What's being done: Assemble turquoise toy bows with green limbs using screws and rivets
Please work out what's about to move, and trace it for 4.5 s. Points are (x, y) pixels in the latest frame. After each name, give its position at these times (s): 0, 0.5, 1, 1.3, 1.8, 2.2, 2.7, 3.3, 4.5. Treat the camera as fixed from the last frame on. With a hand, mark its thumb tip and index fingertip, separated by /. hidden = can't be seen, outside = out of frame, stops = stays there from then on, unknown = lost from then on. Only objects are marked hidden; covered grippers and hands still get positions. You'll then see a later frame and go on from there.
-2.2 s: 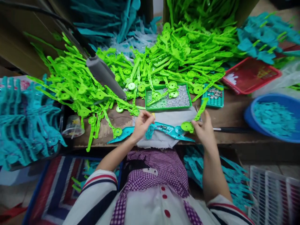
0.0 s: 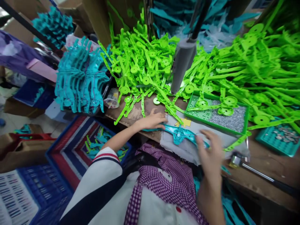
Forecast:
green bow limb half: (143, 110) (143, 110) (143, 110) (143, 110) (143, 110) (143, 110) (148, 118) stops
left hand: (163, 126)/(166, 124) (163, 125)/(161, 125) (135, 123)/(136, 123) (144, 124)/(146, 119) (147, 117)/(150, 116) (144, 115)/(144, 113) (144, 109)/(147, 106) (145, 109)/(146, 109) (146, 108)/(150, 107)
right hand: (187, 135)/(185, 127) (164, 121)/(162, 123) (166, 128)/(167, 128) (139, 119)/(143, 114) (132, 104)/(135, 99) (142, 116)/(146, 118) (145, 108)/(149, 110) (145, 109)/(146, 110) (147, 109)/(149, 110)

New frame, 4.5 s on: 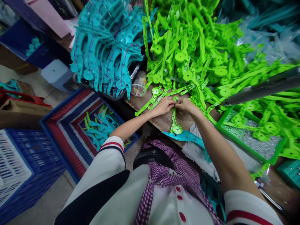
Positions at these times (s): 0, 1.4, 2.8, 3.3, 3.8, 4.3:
left hand: (174, 105)/(178, 105) (175, 107)/(175, 107) (172, 110)/(177, 107) (173, 112)/(177, 106) (175, 114)/(178, 107) (172, 113)/(177, 107)
right hand: (174, 107)/(176, 109) (178, 119)/(175, 119) (174, 118)/(177, 121) (175, 118)/(178, 119) (176, 129)/(175, 125) (183, 131)/(178, 126)

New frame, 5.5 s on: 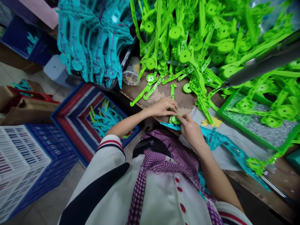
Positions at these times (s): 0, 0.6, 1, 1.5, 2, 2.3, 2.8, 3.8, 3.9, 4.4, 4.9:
left hand: (176, 114)/(177, 115) (174, 113)/(176, 114) (169, 114)/(180, 122) (168, 116)/(183, 125) (171, 117)/(183, 125) (170, 116)/(183, 125) (170, 116)/(184, 124) (165, 99)/(169, 96) (165, 100)/(170, 98) (167, 102)/(172, 100) (165, 100)/(170, 96)
right hand: (182, 122)/(176, 116) (186, 129)/(182, 123) (188, 130)/(183, 123) (191, 124)/(190, 124) (200, 126)/(200, 128) (202, 128)/(203, 130) (203, 127)/(204, 128) (172, 101)/(175, 101) (173, 100)/(175, 100) (173, 100)/(175, 102) (204, 103)/(202, 103)

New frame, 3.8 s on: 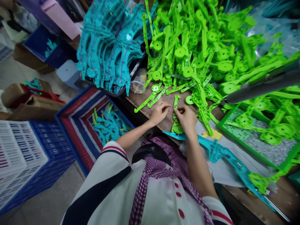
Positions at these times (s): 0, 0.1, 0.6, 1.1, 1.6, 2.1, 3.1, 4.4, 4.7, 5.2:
clear plastic blade insert: hidden hidden hidden hidden hidden (187, 79) (168, 129) (169, 119) (169, 113) (169, 117)
left hand: (168, 107)/(172, 105) (168, 108)/(172, 107) (170, 110)/(175, 109) (168, 108)/(172, 106) (173, 96)/(176, 93) (179, 81)/(180, 82) (162, 127)/(161, 118) (171, 118)/(172, 109) (171, 110)/(171, 102) (171, 117)/(171, 107)
right hand: (174, 109)/(177, 110) (175, 109)/(177, 109) (175, 109)/(177, 111) (205, 115)/(203, 114) (223, 97)/(220, 97) (238, 132)/(232, 129) (184, 137)/(182, 140) (173, 112)/(176, 112) stops

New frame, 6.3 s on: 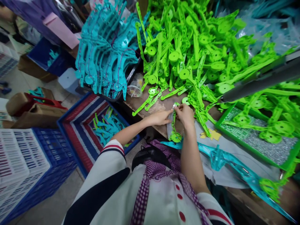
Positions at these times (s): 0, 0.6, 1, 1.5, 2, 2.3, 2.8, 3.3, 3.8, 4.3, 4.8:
green bow limb half: (173, 123) (173, 115) (173, 115) (173, 115) (173, 115) (173, 115) (173, 115) (173, 115) (173, 115) hidden hidden
green bow limb cover: hidden hidden hidden hidden hidden hidden (198, 111) (200, 120) (182, 121) (172, 121) (173, 120)
left hand: (169, 121)/(174, 112) (170, 117)/(172, 104) (164, 113)/(165, 101) (138, 107)/(139, 104) (141, 109)/(142, 107) (142, 109)/(142, 107) (174, 107)/(175, 104) (202, 131)/(211, 127) (190, 117)/(186, 120) (172, 109)/(173, 105) (173, 109)/(176, 104)
right hand: (174, 107)/(176, 110) (174, 107)/(170, 105) (181, 113)/(178, 106) (170, 128)/(166, 124) (167, 136)/(164, 133) (157, 123)/(153, 119) (198, 121)/(200, 120) (203, 127)/(205, 129) (192, 136)/(191, 126) (176, 132)/(178, 130) (175, 129)/(177, 128)

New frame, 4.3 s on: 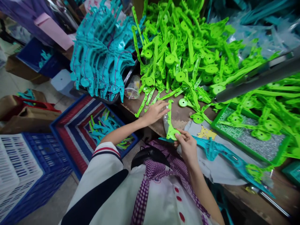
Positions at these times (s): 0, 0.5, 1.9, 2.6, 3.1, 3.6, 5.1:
green bow limb cover: (170, 122) (171, 121) (174, 123) (171, 124) (171, 124) (171, 125) (176, 126)
gray electric screwdriver: (258, 81) (258, 81) (258, 81) (267, 83) (294, 94) (294, 97) (199, 82)
left hand: (169, 111)/(170, 107) (170, 110)/(173, 106) (173, 114)/(175, 110) (174, 116)/(174, 110) (174, 116)/(173, 110) (174, 116)/(173, 111) (175, 117)/(176, 112)
right hand: (175, 133)/(176, 131) (173, 130)/(175, 129) (177, 142)/(175, 134) (243, 88)/(250, 79) (283, 91)/(269, 96) (282, 93)/(268, 98) (191, 83)/(185, 85)

